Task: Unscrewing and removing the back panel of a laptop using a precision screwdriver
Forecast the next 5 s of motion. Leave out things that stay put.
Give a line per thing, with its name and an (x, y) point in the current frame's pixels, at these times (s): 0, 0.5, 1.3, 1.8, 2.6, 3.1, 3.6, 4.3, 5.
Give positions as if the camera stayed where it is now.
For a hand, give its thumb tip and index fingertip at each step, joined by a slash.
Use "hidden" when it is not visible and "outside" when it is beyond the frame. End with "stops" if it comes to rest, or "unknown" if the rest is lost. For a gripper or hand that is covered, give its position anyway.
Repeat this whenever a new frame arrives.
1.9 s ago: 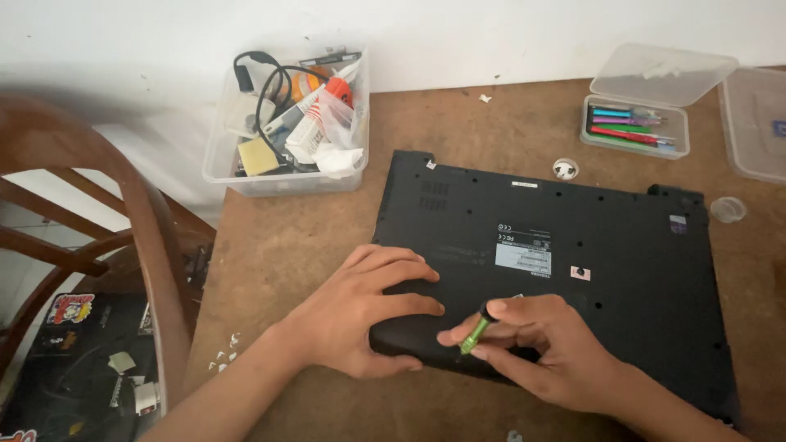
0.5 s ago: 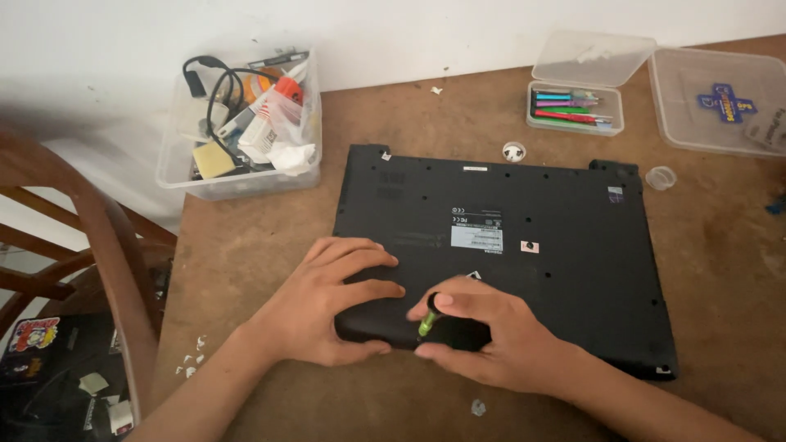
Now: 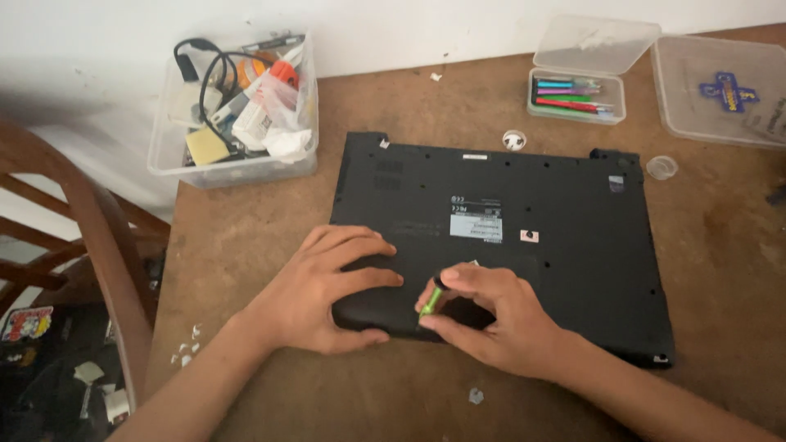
green precision screwdriver: (432, 301) (430, 303) (432, 302) (436, 294) (507, 221) (571, 153) (571, 88) (564, 90) (608, 87)
small black screw: hidden hidden hidden (412, 329) (456, 275) (518, 190) hidden hidden hidden
right hand: (431, 323)/(443, 267) (444, 312)/(442, 272) (435, 331)/(443, 276) (443, 317)/(455, 268) (502, 245)/(553, 183) (576, 159)/(610, 122) (544, 107)/(570, 72) (525, 121)/(564, 72) (589, 102)/(594, 72)

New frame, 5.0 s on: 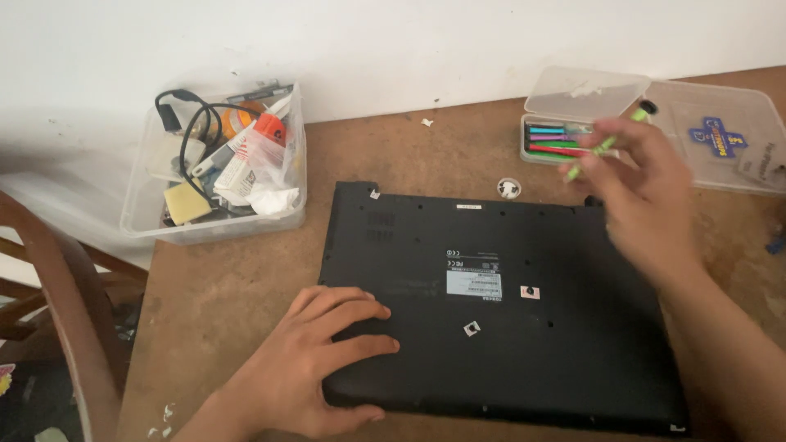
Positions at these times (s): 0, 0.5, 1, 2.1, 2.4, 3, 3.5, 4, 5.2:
green precision screwdriver: (604, 145) (520, 371) (516, 403) (516, 414) (517, 412) (519, 407) (514, 400) (516, 409) (515, 397)
right hand: (586, 159)/(589, 130) (512, 403)/(533, 344) (499, 426)/(549, 390) (503, 432)/(538, 410) (504, 434)/(547, 410) (513, 421)/(511, 394) (520, 412)/(530, 378) (499, 429)/(510, 405) (516, 416)/(534, 371)

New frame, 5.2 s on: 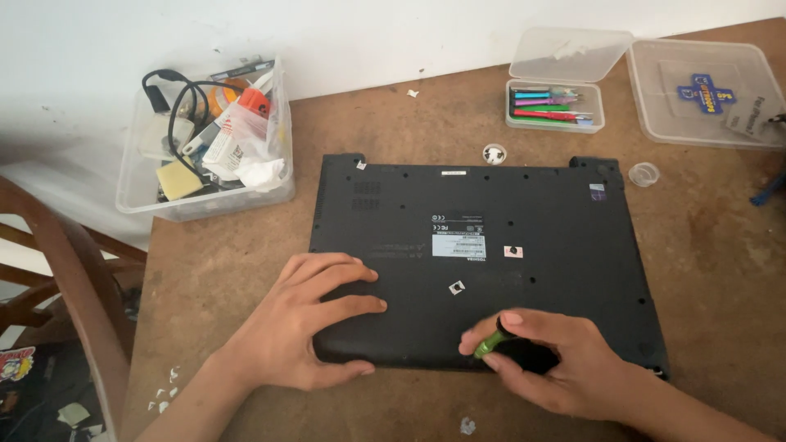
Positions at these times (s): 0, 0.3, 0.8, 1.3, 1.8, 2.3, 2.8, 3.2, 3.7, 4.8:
green precision screwdriver: (491, 341) (490, 347) (489, 357) (493, 346) (522, 304) (549, 103) (548, 86) (496, 106) (517, 106) (661, 273)
small black screw: hidden hidden hidden hidden (480, 349) (501, 144) hidden hidden hidden hidden
right hand: (496, 361)/(505, 312) (494, 364)/(505, 323) (482, 378)/(500, 340) (489, 364)/(511, 323) (512, 344)/(559, 265) (527, 122)/(524, 106) (533, 96)/(525, 88) (478, 145)/(481, 140) (506, 138)/(509, 143) (652, 287)/(704, 222)

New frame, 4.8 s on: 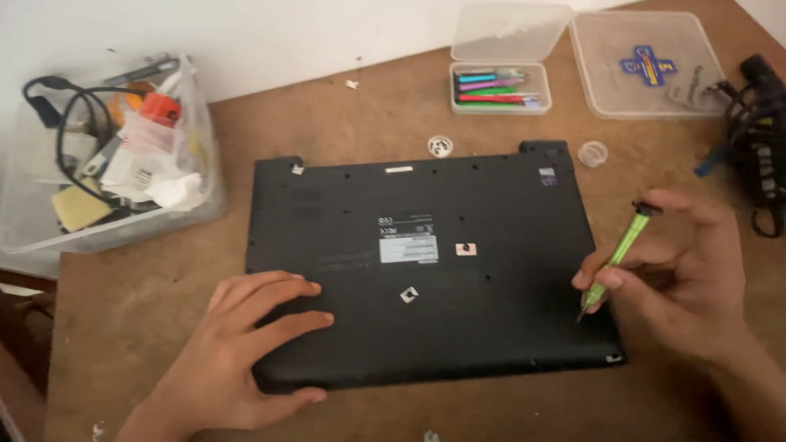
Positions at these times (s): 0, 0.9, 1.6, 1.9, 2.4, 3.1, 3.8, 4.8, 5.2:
green precision screwdriver: (613, 262) (572, 309) (560, 354) (567, 351) (575, 364) (542, 358) (549, 329) (552, 346) (553, 354)
left hand: (328, 389)/(327, 323) (316, 365)/(314, 300) (318, 370)/(306, 301) (321, 370)/(309, 298) (352, 368)/(345, 364) (345, 359)/(342, 354) (357, 366)/(353, 344) stops
right hand: (605, 277)/(650, 205) (558, 334)/(613, 272) (561, 365)/(535, 348) (560, 359)/(568, 352) (541, 366)/(584, 372) (534, 308)/(500, 315) (552, 346)/(573, 298) (551, 364)/(582, 330) (544, 374)/(594, 344)

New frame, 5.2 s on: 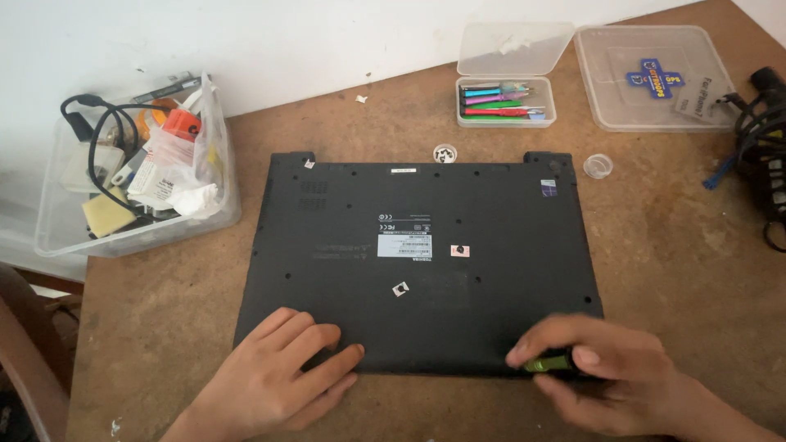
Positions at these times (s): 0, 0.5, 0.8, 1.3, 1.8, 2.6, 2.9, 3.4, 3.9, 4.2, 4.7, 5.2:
left hand: (355, 370)/(357, 352) (354, 371)/(354, 336) (356, 371)/(351, 325) stops
right hand: (543, 384)/(585, 353) (537, 394)/(578, 351) (544, 379)/(575, 345) (535, 375)/(577, 353) (543, 379)/(581, 362) (557, 377)/(588, 357) (548, 370)/(590, 343) (554, 377)/(587, 357) (543, 379)/(575, 351) (549, 369)/(576, 339) (541, 390)/(588, 349) (548, 372)/(576, 346)

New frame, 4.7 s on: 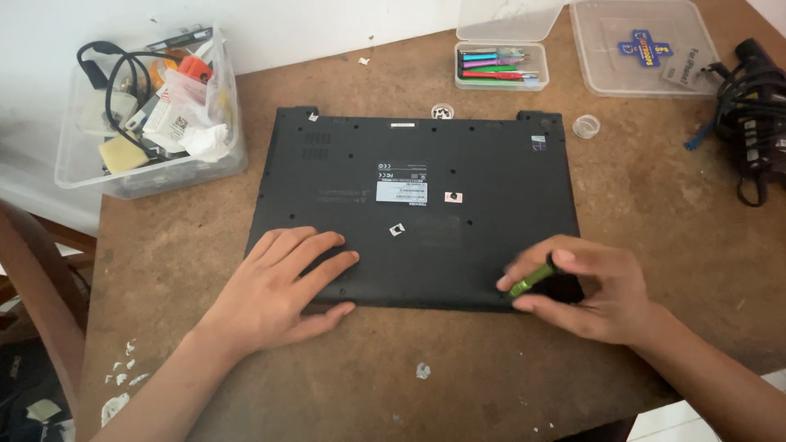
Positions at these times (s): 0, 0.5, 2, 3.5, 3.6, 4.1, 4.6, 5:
left hand: (351, 301)/(352, 257) (352, 304)/(352, 254) (322, 249)/(303, 180) stops
right hand: (522, 311)/(560, 253) (528, 295)/(551, 256) (538, 298)/(558, 256) (522, 301)/(563, 249) (524, 297)/(562, 250) (535, 298)/(561, 255) (521, 315)/(562, 252) (522, 311)/(562, 255)

